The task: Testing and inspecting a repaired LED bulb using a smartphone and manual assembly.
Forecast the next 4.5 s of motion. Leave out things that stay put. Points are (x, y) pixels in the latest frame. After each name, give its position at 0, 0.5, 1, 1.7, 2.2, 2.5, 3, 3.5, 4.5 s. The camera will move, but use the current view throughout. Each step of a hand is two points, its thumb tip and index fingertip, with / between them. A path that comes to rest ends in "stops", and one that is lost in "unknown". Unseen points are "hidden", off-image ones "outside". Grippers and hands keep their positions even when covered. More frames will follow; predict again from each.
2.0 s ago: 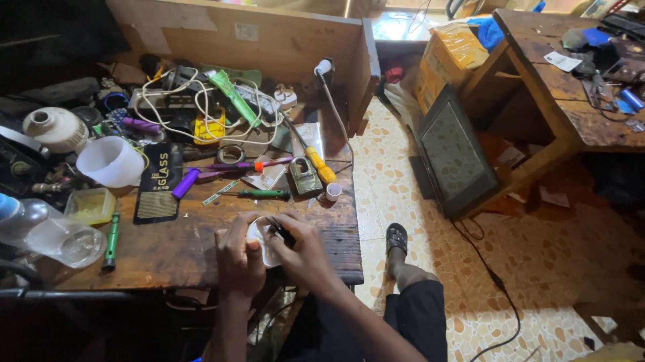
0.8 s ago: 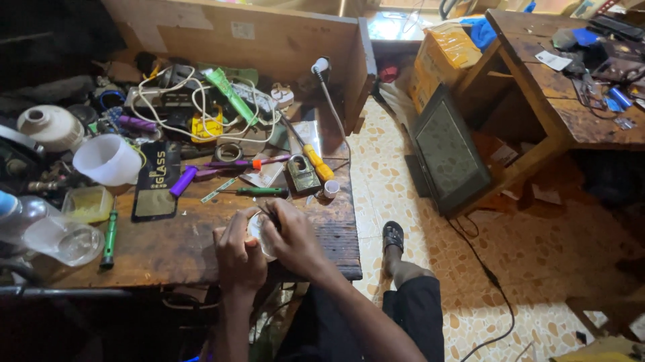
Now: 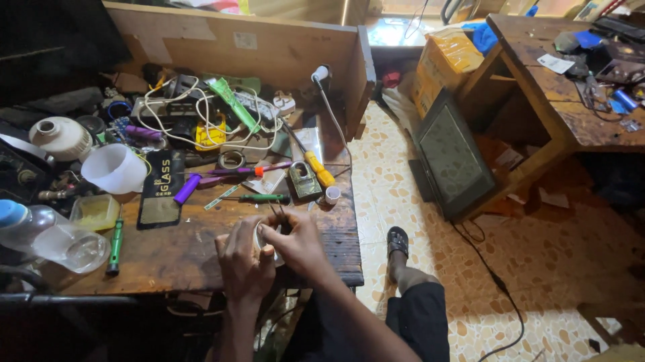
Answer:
black tweezers: (280, 216) (294, 222) (282, 235) (285, 235) (279, 224) (280, 218) (291, 213) (320, 210) (314, 215)
left hand: (267, 248)/(267, 223) (256, 248)/(262, 220) (252, 247)/(261, 221) (249, 244)/(258, 219) (259, 242)/(265, 217) (254, 238)/(261, 216) (248, 237)/(258, 217) (236, 236)/(251, 217) (214, 233)/(245, 217)
right hand: (260, 228)/(261, 230) (270, 226)/(268, 225) (264, 232)/(259, 228) (264, 231)/(261, 225) (263, 225)/(264, 225) (262, 218)/(266, 222) (272, 219)/(270, 223) (304, 213)/(300, 222) (295, 228)/(293, 209)

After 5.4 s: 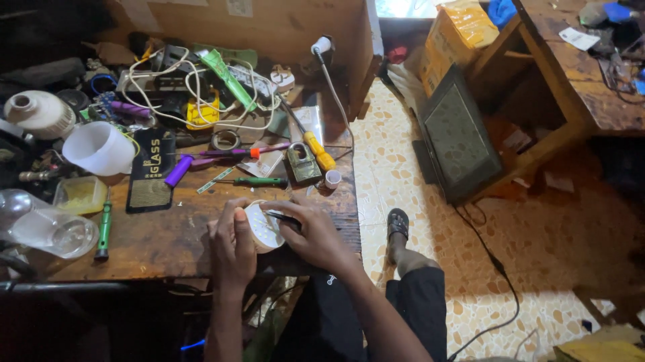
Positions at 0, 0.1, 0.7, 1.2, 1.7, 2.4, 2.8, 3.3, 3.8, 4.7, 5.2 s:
white LED bulb body with exposed LED board: (263, 226) (264, 226) (265, 223) (270, 222) (272, 223) (273, 218) (271, 221) (271, 219) stops
black tweezers: (283, 217) (283, 218) (315, 220) (308, 216) (301, 214) (296, 208) (291, 209) (296, 211) (291, 206) (289, 206) (285, 203)
left hand: (235, 213)/(253, 209) (236, 213)/(254, 208) (251, 223)/(252, 204) (265, 235)/(261, 197) (268, 221)/(268, 192) (265, 216)/(267, 189) (265, 218)/(262, 192) (267, 217)/(264, 191) (263, 218)/(261, 189) stops
right hand: (280, 226)/(261, 206) (280, 226)/(262, 203) (301, 219)/(297, 214) (297, 222)/(291, 210) (295, 219)/(296, 212) (290, 212)/(291, 208) (281, 208)/(286, 205) (288, 212)/(287, 205) (282, 207)/(285, 205) (282, 210)/(285, 207) (276, 206)/(281, 202)

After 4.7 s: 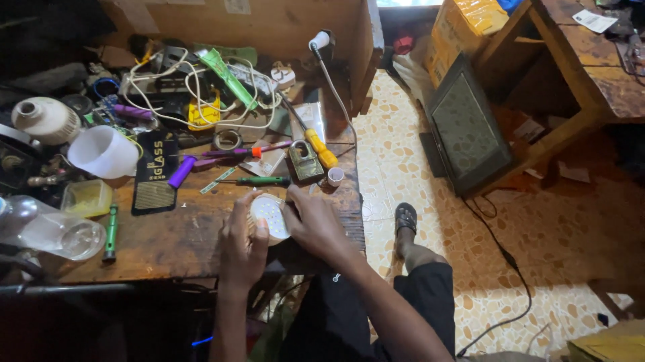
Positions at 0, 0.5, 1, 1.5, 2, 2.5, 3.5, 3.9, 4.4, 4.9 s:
black tweezers: (291, 206) (288, 203) (287, 200) (283, 195) (280, 195) (285, 197) (286, 195) (297, 208) (293, 203) (289, 201)
right hand: (285, 210)/(288, 207) (278, 206)/(283, 202) (269, 202)/(274, 197) (269, 202)/(272, 201) (272, 210)/(282, 203) (276, 205)/(277, 201) (279, 207)/(278, 188) (284, 212)/(292, 207) (276, 201)/(294, 204) (267, 205)/(287, 201)

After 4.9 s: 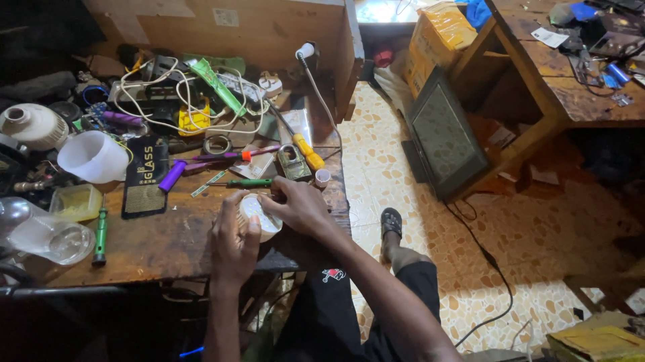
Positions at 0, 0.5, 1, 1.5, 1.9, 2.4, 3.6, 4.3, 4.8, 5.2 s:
left hand: (256, 216)/(249, 191) (249, 216)/(243, 191) (253, 214)/(245, 190) (250, 215)/(244, 190) (249, 215)/(242, 191) (249, 213)/(244, 189) (235, 215)/(232, 192) (252, 215)/(241, 188) (251, 216)/(242, 192) (246, 216)/(238, 191)
right hand: (256, 201)/(274, 197) (262, 194)/(277, 193) (261, 198)/(274, 197) (257, 197)/(273, 195) (263, 199)/(276, 196) (260, 200)/(273, 197) (263, 190)/(274, 191) (257, 199)/(271, 194) (254, 199)/(269, 193) (264, 197)/(273, 192)

